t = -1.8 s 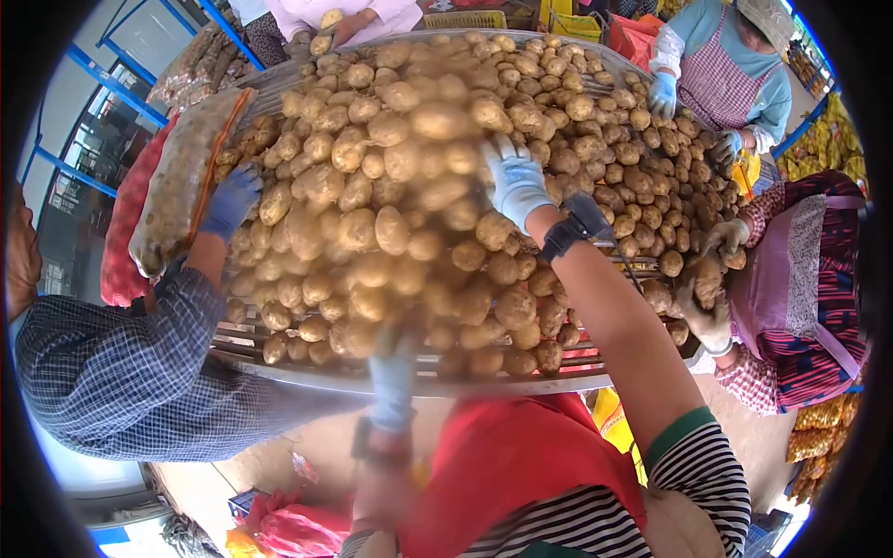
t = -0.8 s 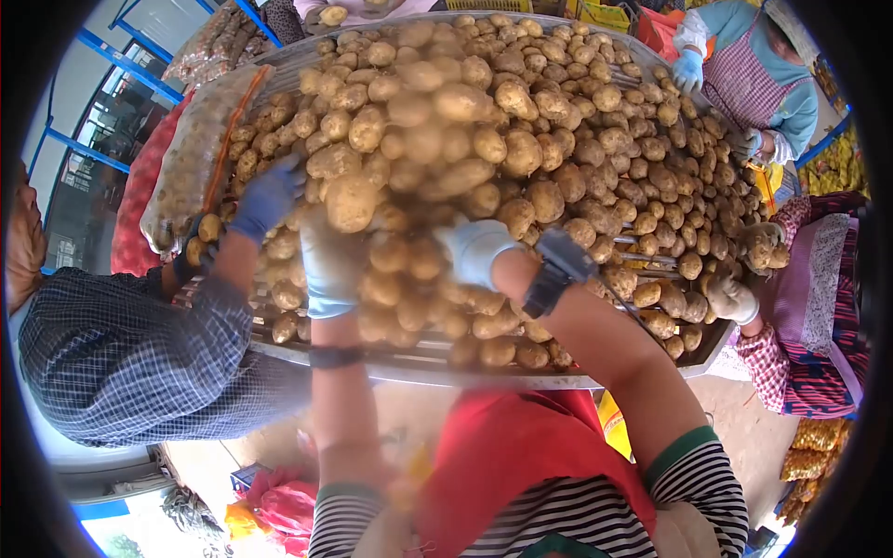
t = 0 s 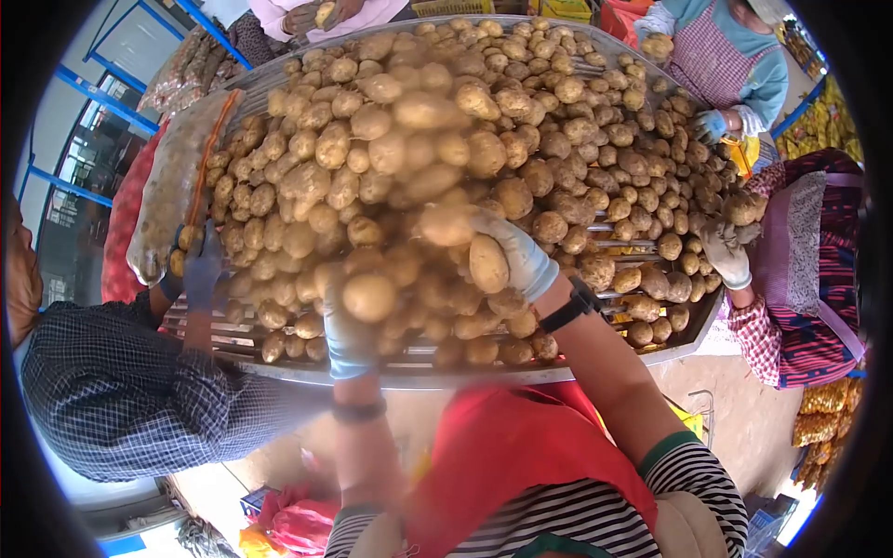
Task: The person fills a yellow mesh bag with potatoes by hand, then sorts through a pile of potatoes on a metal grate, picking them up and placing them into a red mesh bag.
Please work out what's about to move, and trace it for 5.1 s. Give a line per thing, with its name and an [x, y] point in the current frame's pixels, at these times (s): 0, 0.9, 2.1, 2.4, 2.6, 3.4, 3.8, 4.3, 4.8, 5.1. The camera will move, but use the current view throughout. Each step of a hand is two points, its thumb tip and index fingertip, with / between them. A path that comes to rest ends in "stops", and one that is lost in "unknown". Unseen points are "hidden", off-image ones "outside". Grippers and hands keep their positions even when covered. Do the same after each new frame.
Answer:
round yellow potato: [370, 296] [523, 322] [647, 464] hidden hidden hidden hidden hidden hidden hidden
handful of potatoes: [467, 244] [591, 292] [657, 455] hidden hidden hidden hidden hidden hidden hidden
pair of brown potatoes: hidden hidden hidden hidden hidden hidden hidden [490, 226] [556, 258] [614, 307]
left hand: [333, 270]/[365, 258] [502, 273]/[539, 281] [494, 293]/[509, 279] [474, 308]/[486, 291] [456, 328]/[464, 309] [467, 313]/[454, 287] [484, 286]/[472, 258] [495, 238]/[486, 202] [531, 243]/[524, 218] [507, 180]/[491, 151]
right hand: [472, 227]/[445, 215] [610, 271]/[574, 275] [679, 449]/[668, 439] [673, 419]/[664, 422] [656, 346]/[663, 328] [515, 309]/[506, 285] [555, 264]/[549, 241] [571, 273]/[566, 237] [580, 236]/[549, 234] [630, 300]/[614, 273]

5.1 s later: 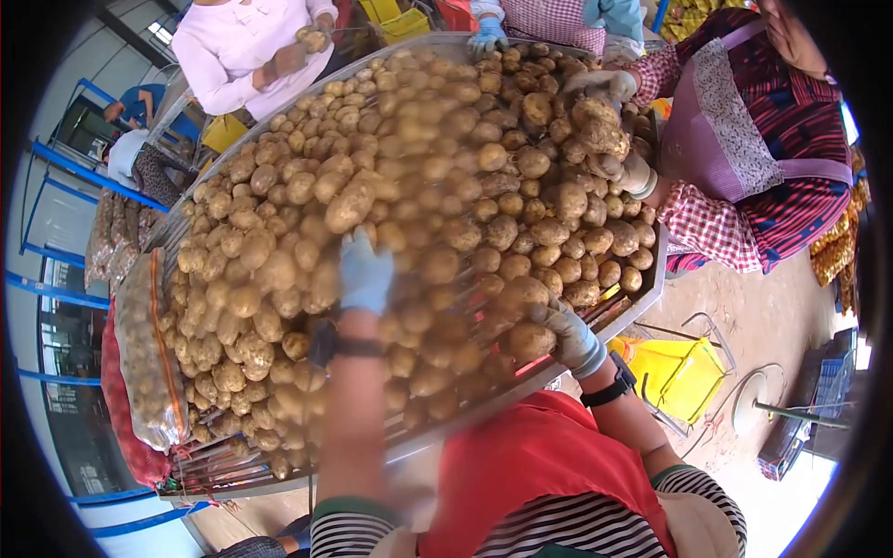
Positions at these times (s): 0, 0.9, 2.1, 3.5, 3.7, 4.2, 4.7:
pair of brown potatoes: [526, 321] [562, 346] [650, 358] hidden hidden hidden hidden
left hand: [385, 244]/[360, 224] [339, 203]/[332, 192] [359, 217]/[348, 182] [697, 366]/[695, 350] [679, 375]/[685, 356] [407, 385]/[394, 371] [349, 356]/[302, 349]
right hand: [537, 309]/[514, 286] [576, 338]/[554, 319] [668, 348]/[648, 329] outside [740, 477]/[739, 470] [465, 311]/[453, 297] [302, 299]/[277, 289]

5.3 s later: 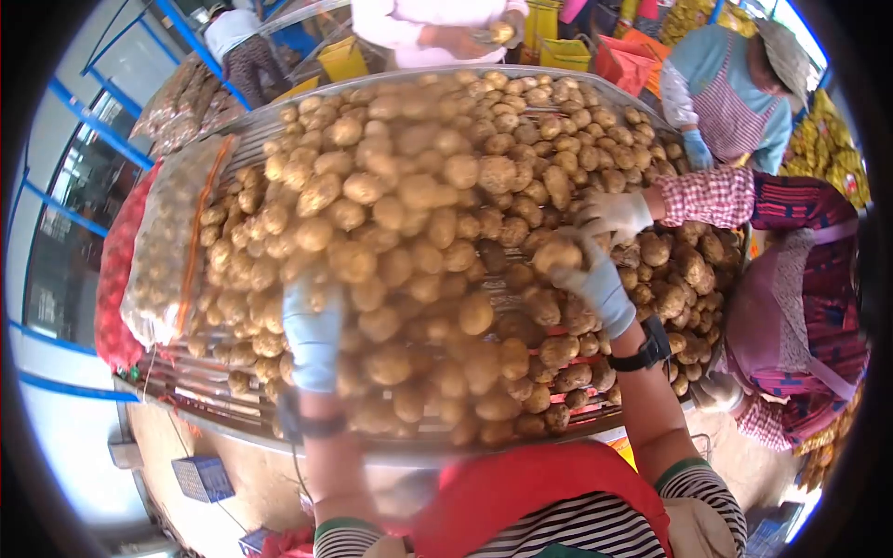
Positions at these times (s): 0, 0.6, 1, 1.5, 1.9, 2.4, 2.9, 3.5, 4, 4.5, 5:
pair of large potatoes: [558, 255] [546, 253] [536, 251] [653, 374] [692, 491] hidden hidden hidden hidden hidden hidden
oval yellow potato: [317, 290] [316, 231] [432, 249] [633, 357] hidden hidden hidden hidden hidden hidden hidden
pair of yellow potatoes: hidden hidden hidden hidden hidden hidden hidden [655, 313] [686, 457] hidden hidden
left hand: [334, 283]/[321, 265] [303, 232]/[310, 216] [403, 263]/[419, 234] [558, 350]/[550, 310] [556, 369]/[552, 338] [496, 379]/[491, 357] [489, 339]/[486, 323] [591, 355]/[601, 337] [575, 371]/[573, 347] [532, 392]/[536, 374] [444, 402]/[442, 387]
right hand: [554, 267]/[556, 240] [460, 186]/[456, 149] [575, 221]/[518, 216] [685, 366]/[655, 341] [708, 497]/[697, 483] [667, 354]/[694, 326] [651, 240]/[653, 225] [682, 289]/[649, 279] [698, 453]/[688, 438] [663, 417]/[673, 403] [628, 291]/[636, 257]

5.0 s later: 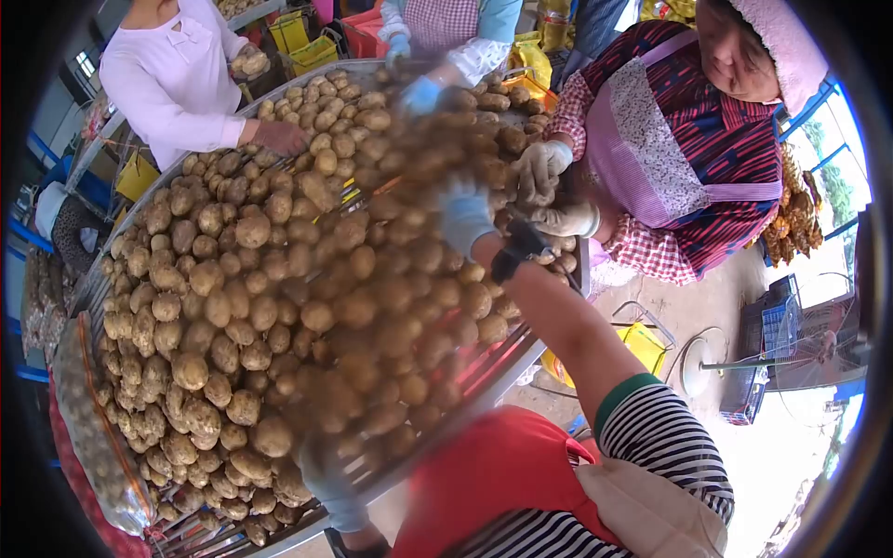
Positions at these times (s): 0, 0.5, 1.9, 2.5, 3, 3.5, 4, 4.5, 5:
round brown potato: hidden hidden [447, 333] [648, 361] hidden hidden hidden hidden hidden
round brown potato: hidden hidden hidden hidden hidden [405, 284] [419, 339] [394, 327] [416, 335]
left hand: [325, 445]/[316, 433] [303, 475]/[287, 468] [407, 392]/[389, 375] [394, 395]/[385, 386] [392, 437]/[381, 425] [366, 437]/[354, 425] [424, 352]/[398, 315] [373, 353]/[399, 312] [388, 360]/[420, 318]
right hand: [433, 240]/[423, 203] [383, 267]/[360, 242] [466, 291]/[412, 306] [659, 345]/[648, 350] [424, 334]/[396, 303] [426, 257]/[385, 276] [448, 319]/[436, 306] [446, 314]/[434, 284] [458, 354]/[457, 330]

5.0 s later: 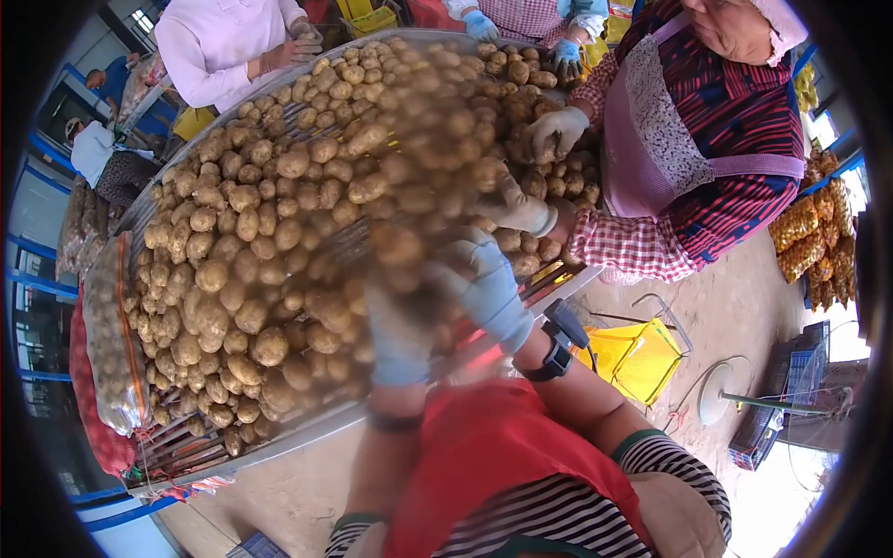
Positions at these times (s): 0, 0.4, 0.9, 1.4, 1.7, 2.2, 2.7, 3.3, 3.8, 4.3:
round brown potato: [398, 248] [450, 254] [653, 359] hidden hidden hidden hidden hidden hidden hidden
pair of oval potatoes: hidden hidden hidden hidden hidden [428, 251] [419, 282] [389, 305] [421, 339] [646, 361]
left hand: [367, 265]/[409, 239] [438, 271]/[440, 246] [365, 321]/[364, 301] [292, 385]/[286, 373] [296, 398]/[291, 387] [327, 326]/[325, 309] [398, 295]/[412, 273] [405, 329]/[370, 287] [377, 331]/[385, 293] [307, 354]/[314, 335]
right hand: [431, 271]/[436, 250] [491, 264]/[476, 242] [656, 350]/[669, 351] [353, 336]/[324, 323] [385, 297]/[356, 286] [434, 230]/[410, 237] [436, 287]/[433, 246] [427, 255]/[425, 226] [438, 306]/[414, 309] [655, 340]/[646, 347]

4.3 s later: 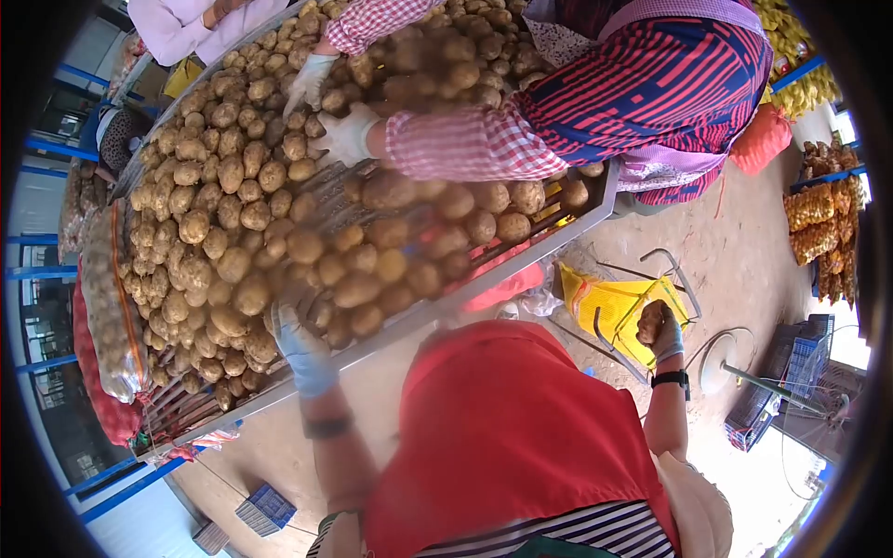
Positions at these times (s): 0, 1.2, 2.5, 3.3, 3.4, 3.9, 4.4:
handful of potatoes: hidden [483, 194] hidden [461, 183] [465, 190] [443, 194] [447, 197]
left hand: [279, 303]/[289, 281] [356, 328]/[330, 302] [301, 293]/[319, 256] [320, 187]/[308, 166] [391, 182]/[376, 151] [449, 215]/[418, 160] [452, 247]/[416, 188]
right hand: [662, 301]/[653, 307] [492, 161]/[465, 170] [464, 137]/[462, 125] [491, 142]/[439, 150] [496, 154]/[448, 156] [472, 216]/[463, 196] [462, 230]/[450, 194]

